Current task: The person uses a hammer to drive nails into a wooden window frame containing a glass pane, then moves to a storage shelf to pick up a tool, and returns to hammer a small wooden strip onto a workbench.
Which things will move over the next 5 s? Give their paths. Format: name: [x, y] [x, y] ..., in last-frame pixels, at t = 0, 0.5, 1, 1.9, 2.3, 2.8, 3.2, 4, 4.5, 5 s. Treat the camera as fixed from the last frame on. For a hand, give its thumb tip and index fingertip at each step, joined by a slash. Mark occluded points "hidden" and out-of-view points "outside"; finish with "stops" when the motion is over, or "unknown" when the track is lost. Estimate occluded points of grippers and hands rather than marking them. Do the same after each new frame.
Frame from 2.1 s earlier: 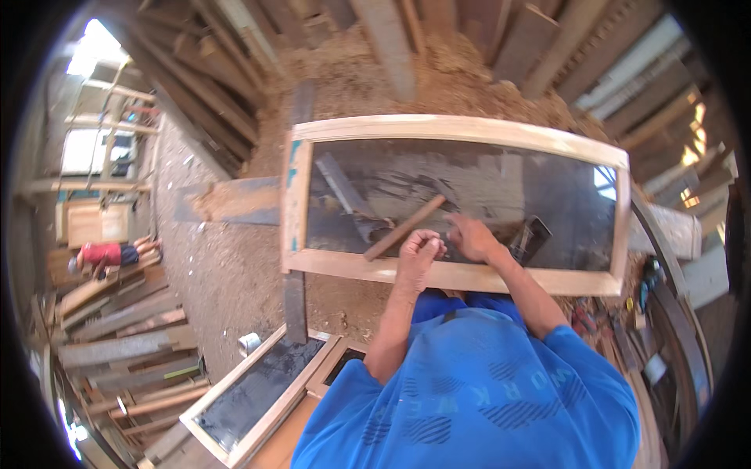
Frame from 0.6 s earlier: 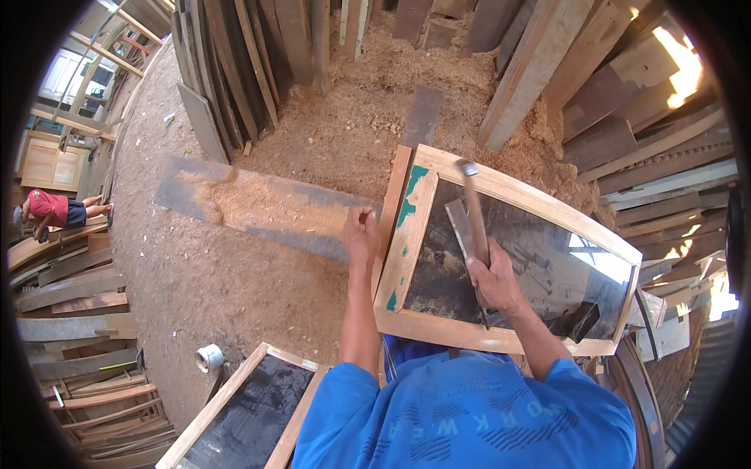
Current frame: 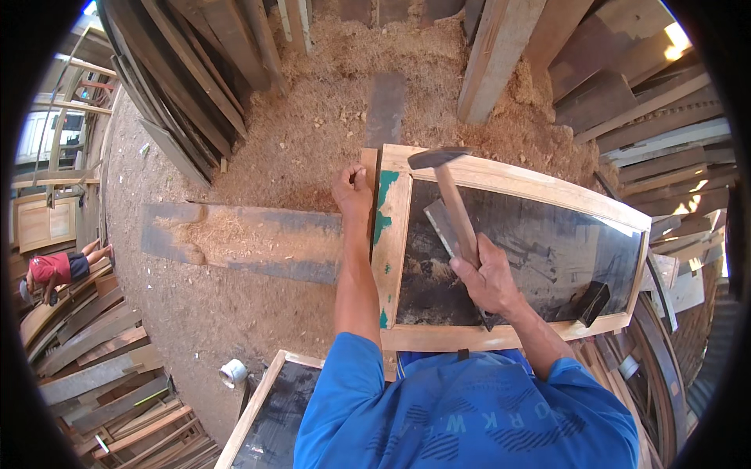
wooden-handled hammer: [453, 202] [411, 187] [398, 184] [419, 190] [409, 189] [406, 190] [405, 189] [401, 198] [412, 200] [506, 231]
thin wooden strip: [368, 193] [368, 184] [367, 188] [362, 197] [361, 204] [362, 204] [362, 201] [362, 203] [362, 203] [363, 249]
left hand: [361, 170]/[358, 169] [366, 173]/[363, 171] [368, 175]/[365, 173] [372, 205]/[358, 190] [372, 207]/[361, 192] [372, 205]/[361, 191] [371, 205]/[362, 191] [374, 206]/[364, 191] [371, 204]/[364, 190] [355, 284]/[352, 267]
right hand: [456, 260]/[464, 247] [435, 228]/[435, 191] [423, 221]/[420, 183] [436, 231]/[439, 195] [431, 228]/[432, 191] [424, 224]/[424, 191] [424, 224]/[424, 195] [419, 229]/[422, 200] [421, 241]/[429, 216] [492, 265]/[500, 255]

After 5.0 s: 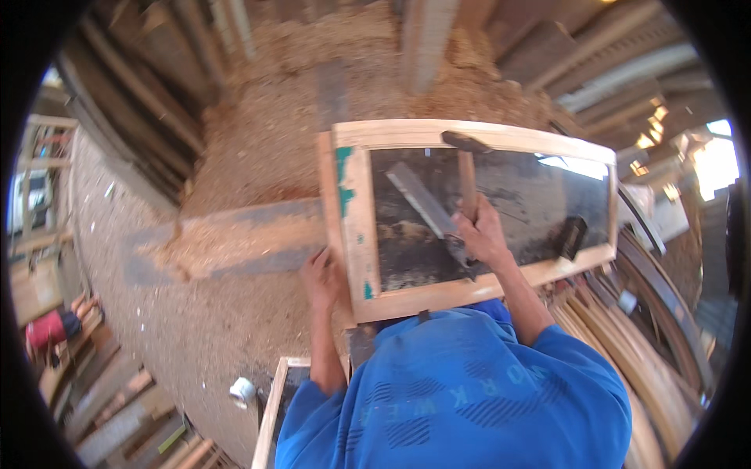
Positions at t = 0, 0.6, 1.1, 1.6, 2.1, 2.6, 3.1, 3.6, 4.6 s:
wooden-handled hammer: [467, 182] [489, 239] [473, 267] [444, 271] [437, 271] [427, 273] [431, 281] stops
thin wooden strip: [332, 223] [327, 218] [330, 223] [335, 239] [332, 233] [326, 228] [318, 225] [319, 235] [335, 246]
left hand: [334, 267]/[328, 250] [333, 284]/[324, 267] [332, 276]/[323, 258] [357, 325]/[335, 303] [352, 317]/[333, 303] [346, 317]/[327, 304] [335, 315]/[317, 302] [338, 317]/[321, 311] [383, 333]/[382, 328]
right hand: [460, 215]/[465, 205] [479, 250]/[482, 254] [465, 282]/[458, 261] [439, 282]/[438, 270] [430, 283]/[432, 282] [429, 296]/[437, 283] [565, 238]/[574, 233] [569, 200]/[571, 200] [392, 337]/[391, 328]

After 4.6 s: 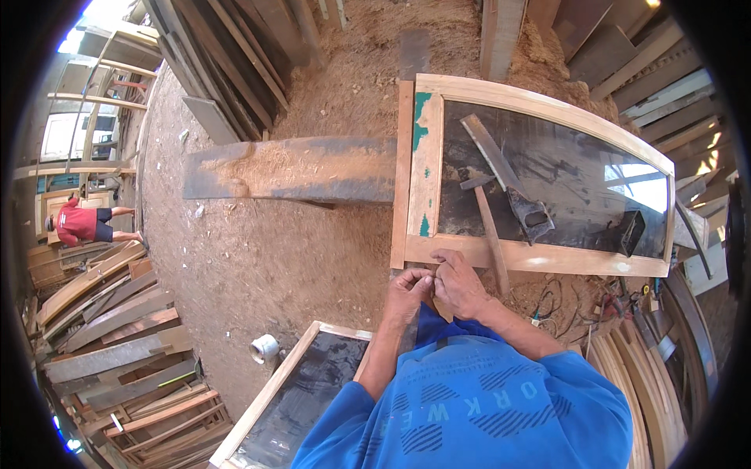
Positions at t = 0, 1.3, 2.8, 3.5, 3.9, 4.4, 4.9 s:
wooden-handled hammer: [489, 230] [447, 226] [429, 227] [425, 233] stops
left hand: [430, 279]/[430, 275] [396, 215]/[394, 213] [401, 248]/[386, 227] [407, 262]/[389, 239] stops
right hand: [439, 281]/[440, 271] [456, 260]/[464, 234] [445, 262]/[446, 228] [438, 260]/[438, 228] [444, 256]/[442, 227] [438, 258]/[439, 226] [444, 256]/[445, 228]

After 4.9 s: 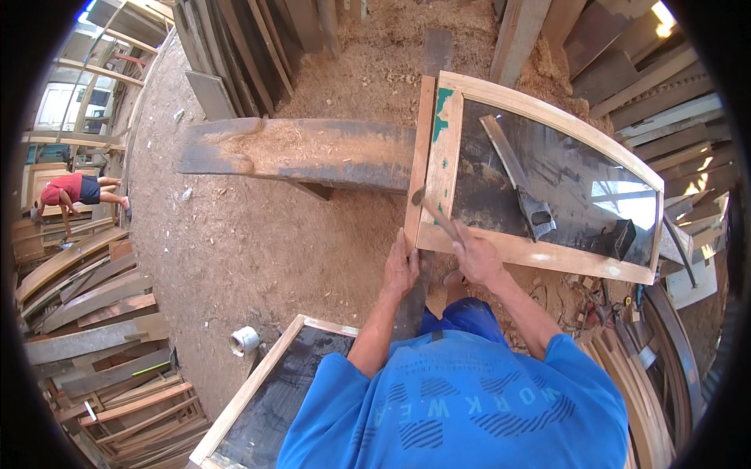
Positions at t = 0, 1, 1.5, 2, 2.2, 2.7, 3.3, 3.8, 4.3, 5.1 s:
wooden-handled hammer: [439, 217] [440, 219] [446, 185] [451, 129] [456, 160] [485, 198] [445, 152] [430, 121] [444, 111] [440, 109]
thin wooden strip: [420, 162] [420, 163] [421, 162] [421, 155] [424, 157] [416, 165] [423, 150] [425, 116] stops
left hand: [414, 252]/[400, 231] [415, 250]/[400, 228] [415, 250]/[401, 224] [416, 217]/[408, 195] [418, 216]/[409, 195] [408, 208]/[403, 190] [407, 209]/[402, 185] [420, 154]/[420, 126] stops
right hand: [457, 246]/[459, 219] [456, 247]/[457, 220] [456, 221]/[464, 187] [449, 165]/[466, 136] [453, 191]/[469, 163] [478, 243]/[486, 218] [428, 200]/[457, 175] [416, 157]/[437, 135] [419, 146]/[443, 127] [417, 147]/[441, 128]

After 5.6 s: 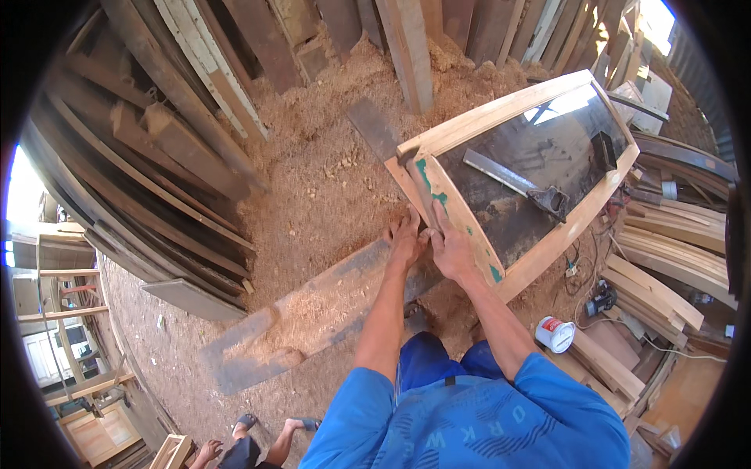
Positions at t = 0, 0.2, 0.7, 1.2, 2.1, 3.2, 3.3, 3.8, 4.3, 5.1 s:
wooden-handled hammer: [421, 190] [425, 195] [424, 199] [495, 220] [610, 267] [636, 182] [630, 169] [617, 155] [626, 150] [657, 145]
hand saw: [518, 184] [518, 184] [518, 184] [518, 184] [518, 184] [518, 184] [518, 184] [509, 190] [585, 150] [631, 101]
thin wooden strip: [410, 191] [411, 190] [410, 191] [433, 232] [415, 221] hidden hidden hidden hidden hidden
left hand: [428, 234]/[409, 206] [428, 232]/[410, 204] [428, 236]/[409, 207] [423, 231]/[400, 207] [465, 243]/[419, 242] [467, 219]/[439, 225] [492, 203]/[468, 215] [496, 200]/[475, 203] [574, 163]/[563, 159] [624, 112]/[620, 107]
right hand: [437, 235]/[443, 202] [437, 231]/[442, 199] [438, 236]/[441, 203] [487, 261]/[493, 237] [588, 274]/[588, 278] [618, 186]/[616, 192] [613, 174]/[613, 180] [602, 170]/[601, 171] [612, 159]/[610, 163] [641, 152]/[641, 157]

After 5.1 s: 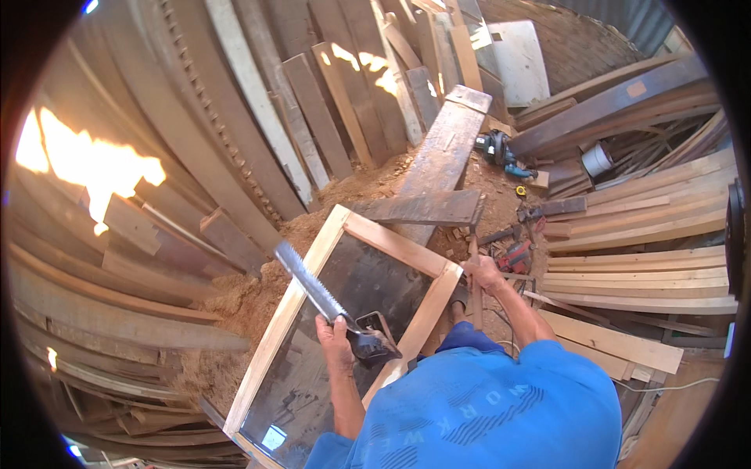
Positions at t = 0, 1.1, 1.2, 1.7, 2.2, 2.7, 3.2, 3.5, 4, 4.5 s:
wooden-handled hammer: [474, 258] [557, 320] [569, 299] [580, 268] [582, 259] [460, 169] [429, 173] stops
hand saw: [333, 310] [518, 265] [528, 264] [564, 273] [561, 276] stops
black nail box: [374, 332] [374, 332] [374, 332] [374, 332] [374, 332] [374, 332] [374, 332] [377, 340] [405, 315] [408, 303]
left hand: [344, 317]/[338, 311] [511, 267]/[511, 273] [514, 271]/[513, 278] [447, 328]/[442, 333] [470, 322]/[466, 326] [473, 315]/[476, 318] [395, 306]/[412, 312] [367, 344]/[357, 341] [395, 323]/[388, 318] [345, 347]/[342, 348]
right hand: [463, 266]/[466, 271] [544, 301]/[542, 303] [556, 286]/[553, 288] [566, 278]/[570, 280] [569, 272]/[576, 267] [462, 190]/[464, 179] [475, 260]/[473, 257] [436, 301]/[438, 301] [403, 306]/[400, 301] [416, 295]/[415, 295]

